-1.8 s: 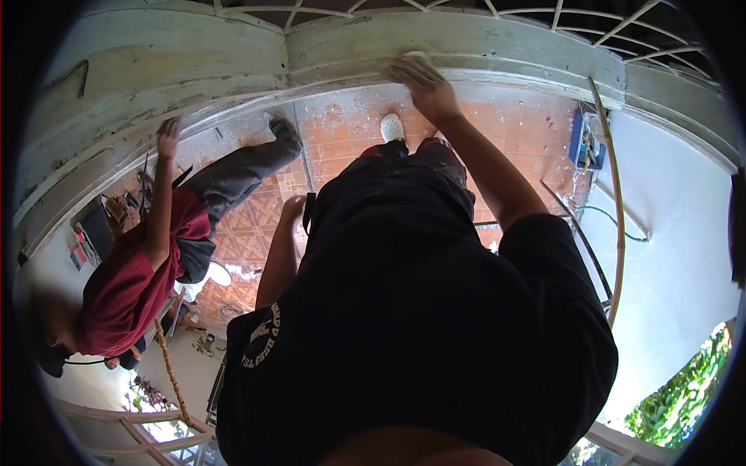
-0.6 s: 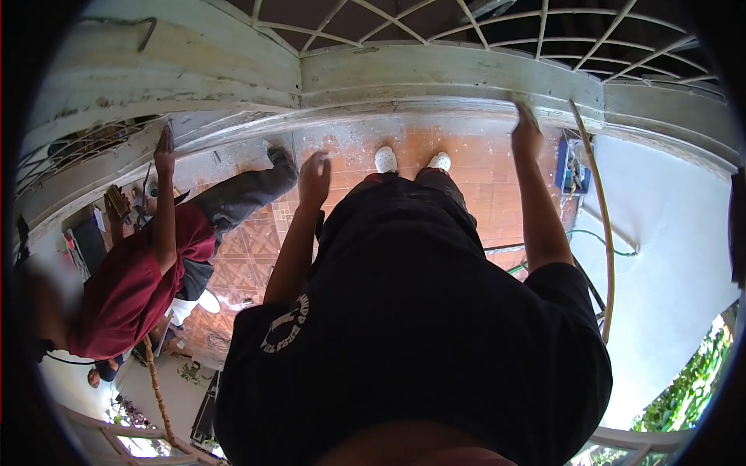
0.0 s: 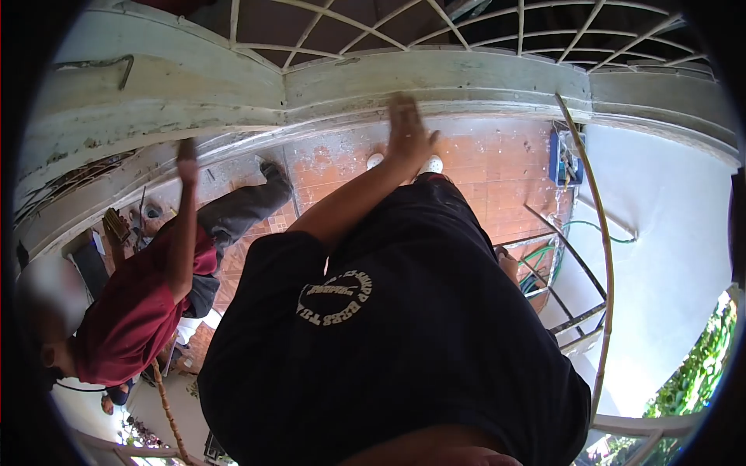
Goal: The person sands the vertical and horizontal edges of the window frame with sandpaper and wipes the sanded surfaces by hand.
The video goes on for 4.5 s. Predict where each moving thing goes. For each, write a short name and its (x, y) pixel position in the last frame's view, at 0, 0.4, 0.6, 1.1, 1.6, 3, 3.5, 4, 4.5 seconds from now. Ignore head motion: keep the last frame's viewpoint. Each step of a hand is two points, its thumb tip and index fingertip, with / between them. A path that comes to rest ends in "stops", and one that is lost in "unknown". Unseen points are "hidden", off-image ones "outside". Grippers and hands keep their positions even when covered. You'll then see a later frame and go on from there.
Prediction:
folded piece of sandpaper: (514, 171) (514, 208) (517, 200) (525, 202) (542, 103) (443, 100) (515, 99) (464, 96) (361, 104)
left hand: (438, 132)/(413, 100) (413, 132)/(400, 99) (366, 130)/(332, 113) (533, 131)/(521, 101) (378, 193)/(372, 189) (331, 250)/(329, 238) (322, 227)/(323, 228) (310, 219)/(309, 220) (313, 225)/(312, 227)
right hand: (500, 249)/(495, 251) (519, 201)/(516, 202) (520, 191)/(519, 189) (528, 195)/(525, 193) (539, 113)/(541, 101) (440, 117)/(436, 97) (508, 109)/(505, 93) (465, 114)/(455, 99) (368, 122)/(358, 110)

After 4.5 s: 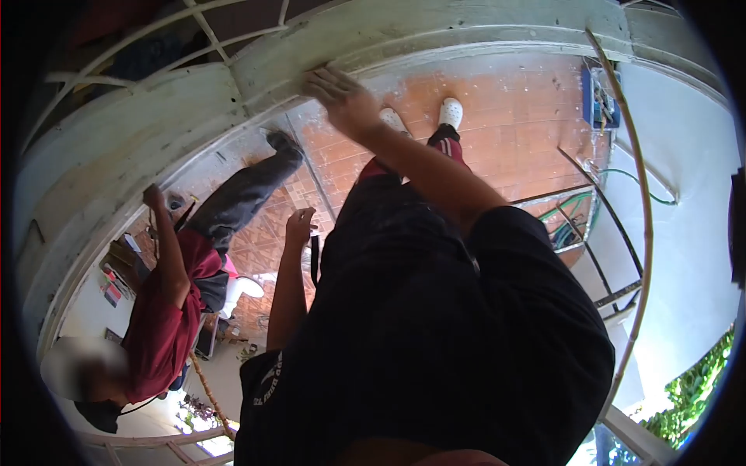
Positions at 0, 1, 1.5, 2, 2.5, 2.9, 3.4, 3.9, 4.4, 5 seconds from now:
folded piece of sandpaper: (321, 77) (544, 40) (463, 43) (359, 66) (498, 110) (525, 166) (556, 178) (567, 147) (574, 144) (570, 136)
left hand: (312, 209)/(314, 209) (316, 176)/(320, 178) (320, 183)/(326, 189) (318, 189)/(329, 199) (331, 182)/(336, 188) (428, 84)/(392, 48) (532, 66)/(511, 20) (500, 39)/outside (554, 51)/(527, 1) (430, 50)/(403, 13)
right hand: (336, 97)/(318, 86) (539, 52)/(530, 31) (478, 65)/(465, 47) (391, 92)/(377, 74) (504, 113)/(498, 106) (530, 162)/(527, 161) (565, 176)/(559, 181) (574, 147)/(568, 149) (582, 143)/(574, 142) (580, 135)/(572, 131)

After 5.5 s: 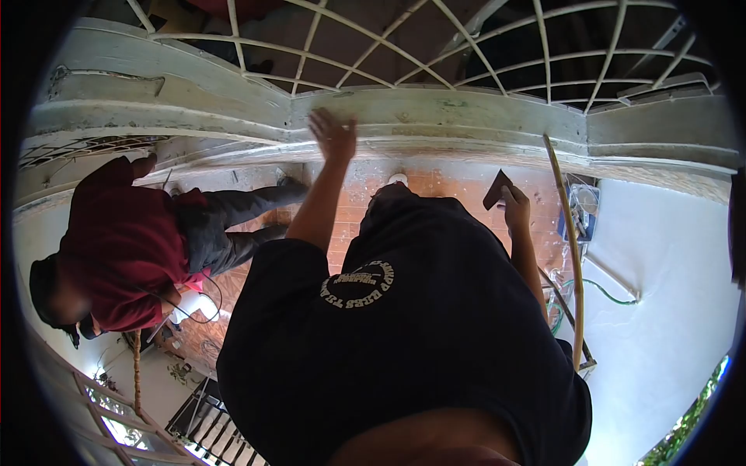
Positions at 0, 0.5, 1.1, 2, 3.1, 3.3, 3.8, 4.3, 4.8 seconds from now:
folded piece of sandpaper: (497, 190) (473, 190) (479, 189) (397, 131) (409, 137) (422, 140) (442, 137) stops
metal window stay hook: (114, 75) (114, 75) (114, 75) (114, 75) (114, 75) (114, 75) (98, 102) (72, 136) (96, 85)
left hand: (356, 117)/(324, 106) (448, 135)/(443, 101) (330, 127)/(302, 111) (377, 143)/(370, 111) (268, 96)/(253, 103) (148, 81)/(132, 104) (101, 121)/(94, 128) (65, 193)/(61, 198) (121, 92)/(112, 91)
right hand: (502, 187)/(498, 187) (480, 189)/(477, 190) (485, 186)/(482, 192) (405, 128)/(404, 128) (407, 118)/(402, 121) (424, 122)/(419, 123) (442, 122)/(437, 124) stops

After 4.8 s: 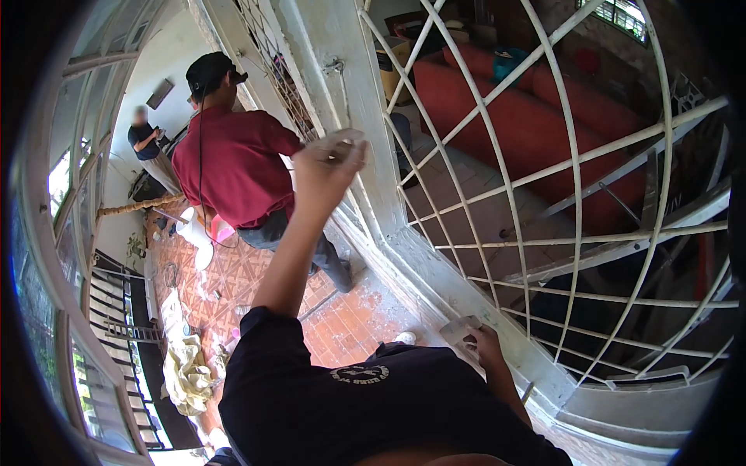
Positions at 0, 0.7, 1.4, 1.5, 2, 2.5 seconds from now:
folded piece of sandpaper: (459, 332) (473, 338) (476, 334) (477, 333) (475, 333) (449, 303)
metal window stay hook: (346, 105) (370, 70) (350, 16) (356, 14) (350, 26) (350, 26)
left hand: (360, 146)/(356, 137) (417, 70)/(411, 55) outside outside (347, 77)/(340, 72) (456, 300)/(456, 297)
right hand: (468, 327)/(465, 325) (481, 333)/(479, 333) (485, 331)/(482, 329) (486, 330)/(484, 329) (486, 328)/(484, 327) (458, 299)/(457, 300)

